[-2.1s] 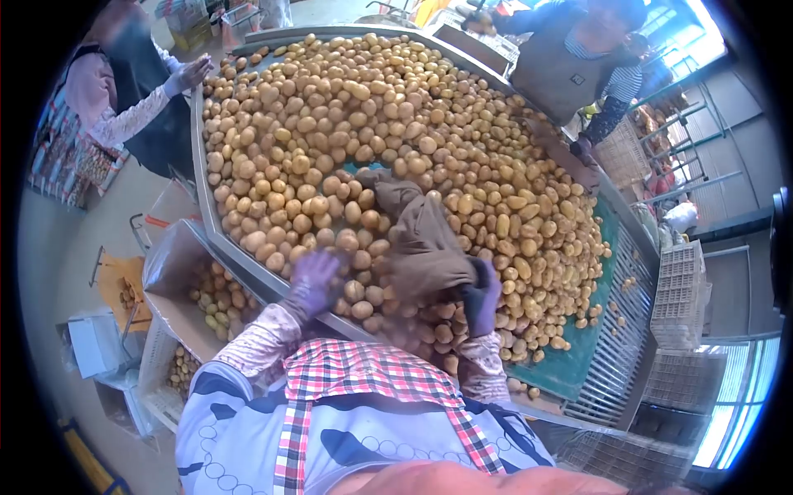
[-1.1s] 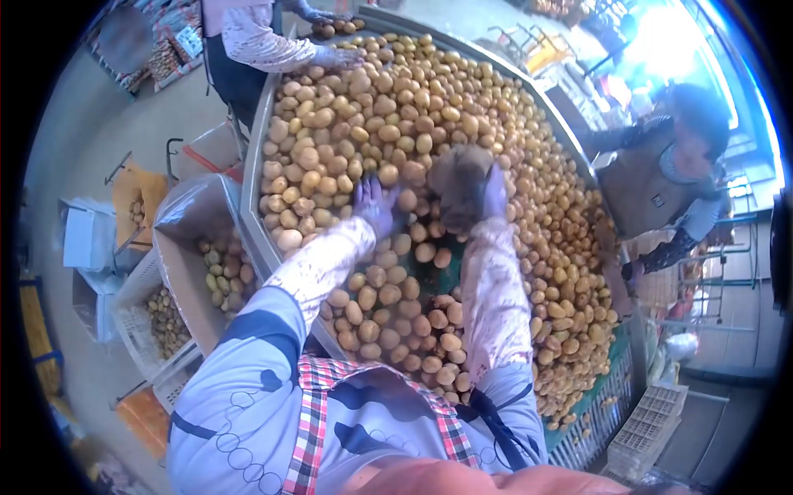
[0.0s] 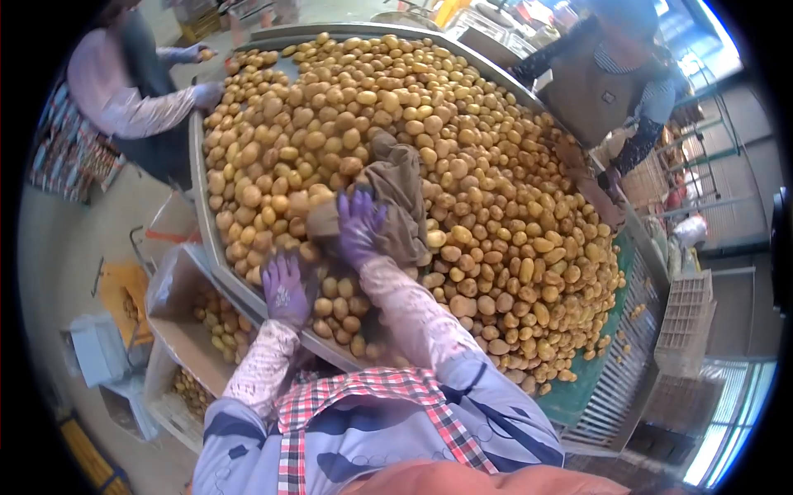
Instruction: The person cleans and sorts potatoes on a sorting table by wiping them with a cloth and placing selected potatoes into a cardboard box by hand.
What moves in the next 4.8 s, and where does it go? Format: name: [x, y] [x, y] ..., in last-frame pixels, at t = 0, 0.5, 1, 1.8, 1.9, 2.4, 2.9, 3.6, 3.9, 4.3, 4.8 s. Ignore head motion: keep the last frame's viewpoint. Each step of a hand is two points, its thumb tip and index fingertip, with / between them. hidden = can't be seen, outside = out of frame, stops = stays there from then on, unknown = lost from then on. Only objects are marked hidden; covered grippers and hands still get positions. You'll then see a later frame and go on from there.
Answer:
brown cloth: [387, 204] [381, 171] [402, 288] [454, 202] [454, 192] [425, 238] [409, 289] [406, 209] [419, 296] [416, 283] [434, 216]
left hand: [307, 278]/[290, 256] [311, 277]/[294, 259] [375, 334]/[383, 303] [448, 194]/[444, 170] [448, 186]/[440, 161] [412, 278]/[408, 242] [381, 324]/[378, 290] [376, 244]/[369, 206] [369, 314]/[372, 277] [385, 326]/[377, 275] [397, 252]/[392, 217]
right hand: [350, 218]/[348, 191] [386, 171]/[387, 162] [420, 326]/[427, 307] [465, 177]/[477, 157] [466, 163]/[474, 144] [411, 245]/[427, 222] [405, 333]/[418, 311] [404, 208]/[413, 194] [442, 313]/[440, 308] [413, 319]/[415, 297] [416, 242]/[423, 225]

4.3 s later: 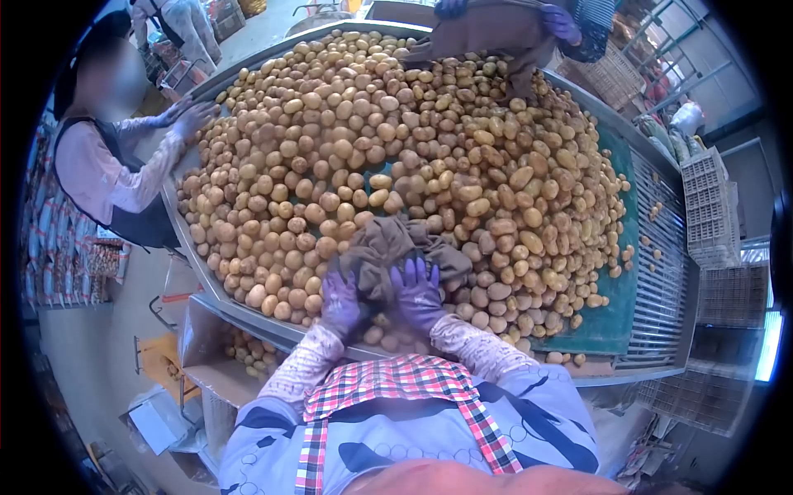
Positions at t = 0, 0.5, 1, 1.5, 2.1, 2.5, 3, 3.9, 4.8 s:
brown cloth: [394, 254] [385, 185] [379, 289] [341, 252] [365, 263] [362, 260] [355, 266] [357, 269] [347, 269]
left hand: [377, 304]/[352, 259] [361, 231]/[347, 201] [326, 320]/[321, 309] [307, 238]/[290, 223] [315, 258]/[298, 236] [310, 254]/[298, 234] [312, 245]/[299, 233] stops
right hand: [400, 289]/[394, 268] [376, 215]/[377, 197] [403, 338]/[404, 312] [314, 248]/[319, 234] [407, 210]/[411, 205] [400, 158]/[408, 135] [382, 254]/[386, 233] [417, 167]/[431, 164] [381, 302]/[373, 284]

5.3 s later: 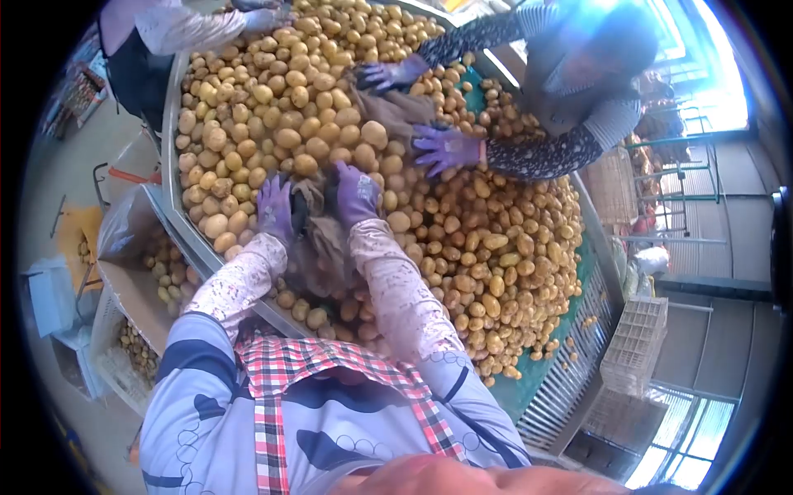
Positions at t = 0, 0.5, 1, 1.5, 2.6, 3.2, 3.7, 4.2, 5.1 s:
brown cloth: [320, 235] [334, 248] [319, 259] [319, 259] [382, 310] [355, 299] [355, 303] [359, 323] [356, 335]
yellow-brown potato: hidden hidden [352, 289] [337, 296] [318, 271] hidden hidden [340, 318] [334, 310]
left hand: [294, 200]/[288, 179] [307, 238]/[292, 209] [363, 288]/[377, 268] [321, 301]/[338, 279] [330, 294]/[317, 247] [347, 308]/[358, 283] [360, 334]/[360, 292] [349, 323]/[358, 295] [347, 328]/[354, 312]
right hand: [334, 185]/[338, 172] [357, 268]/[361, 250] [402, 287]/[407, 268] [328, 299]/[342, 277] [409, 319]/[415, 300] [379, 297]/[395, 276] [390, 292]/[402, 268] [376, 318]/[389, 287] [375, 337]/[381, 321]

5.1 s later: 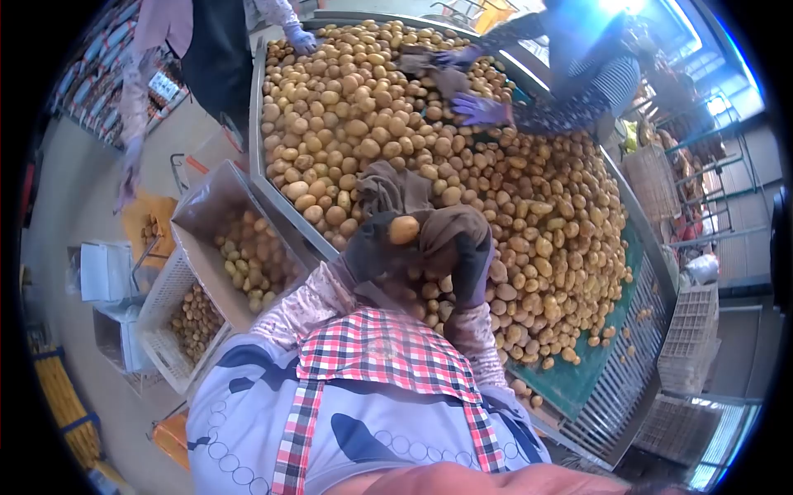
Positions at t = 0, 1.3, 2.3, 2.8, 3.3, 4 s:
brown cloth: [424, 217] [421, 125] [448, 162] [452, 164] [535, 219] [498, 138]
left hand: [413, 246]/[420, 232] [380, 177]/[379, 155] [374, 196]/[379, 177] [379, 195]/[385, 175] [369, 199]/[367, 177] [386, 192]/[388, 175]
right hand: [439, 235]/[444, 215] [396, 128]/[407, 111] [452, 143]/[457, 130] [439, 162]/[453, 151] [554, 229]/[567, 218] [492, 149]/[506, 135]

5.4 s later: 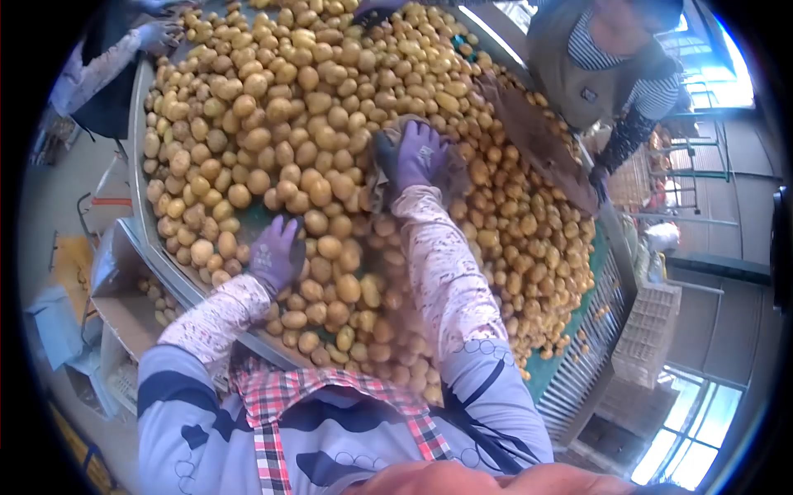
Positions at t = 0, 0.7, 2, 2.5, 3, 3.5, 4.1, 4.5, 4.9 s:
brown cloth: [416, 161] [393, 284] [395, 217] [472, 281] [472, 173] [413, 193] [443, 277] [434, 164] [410, 197]
left hand: [299, 244]/[294, 219] [305, 233]/[299, 216] [304, 227]/[299, 210] stops
right hand: [377, 138]/[409, 127] [423, 268]/[429, 259] [398, 243]/[414, 216] [462, 293]/[487, 283] [477, 174]/[486, 159] [418, 207]/[419, 192] [420, 296]/[447, 280] [434, 170]/[442, 159] [415, 221]/[414, 202]

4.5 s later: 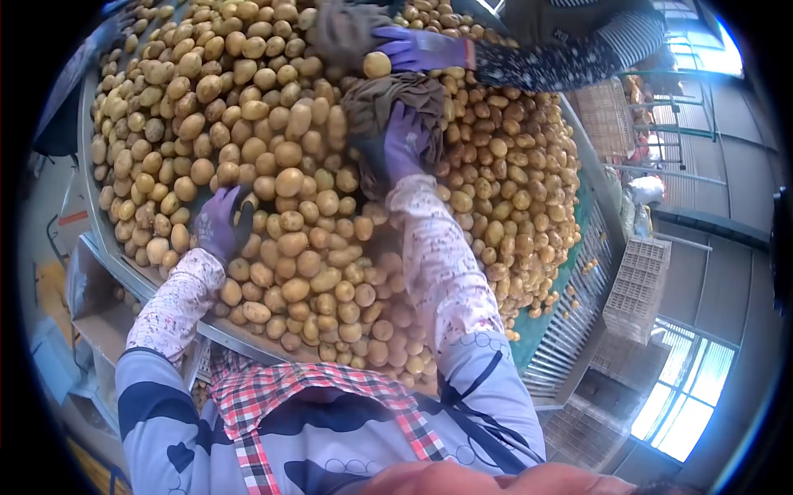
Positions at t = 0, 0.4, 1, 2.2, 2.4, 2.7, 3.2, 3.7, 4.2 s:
brown cloth: [392, 118] [365, 156] [417, 189] [354, 174] [354, 84] [344, 85] [355, 334] [318, 241] [305, 95]
left hand: [251, 202]/[246, 187] [247, 204]/[244, 187] [243, 203]/[242, 187] [243, 201]/[240, 186] [242, 199]/[240, 183] [240, 200]/[237, 186] [312, 323]/[320, 291] [261, 260]/[259, 231] [261, 116]/[253, 82]
right hand: [391, 124]/[400, 112] [374, 182]/[371, 161] [437, 163]/[473, 158] [375, 178]/[386, 155] [369, 93]/[392, 87] [327, 110]/[361, 93] [347, 353]/[377, 333] [324, 265]/[333, 237] [293, 93]/[329, 53]

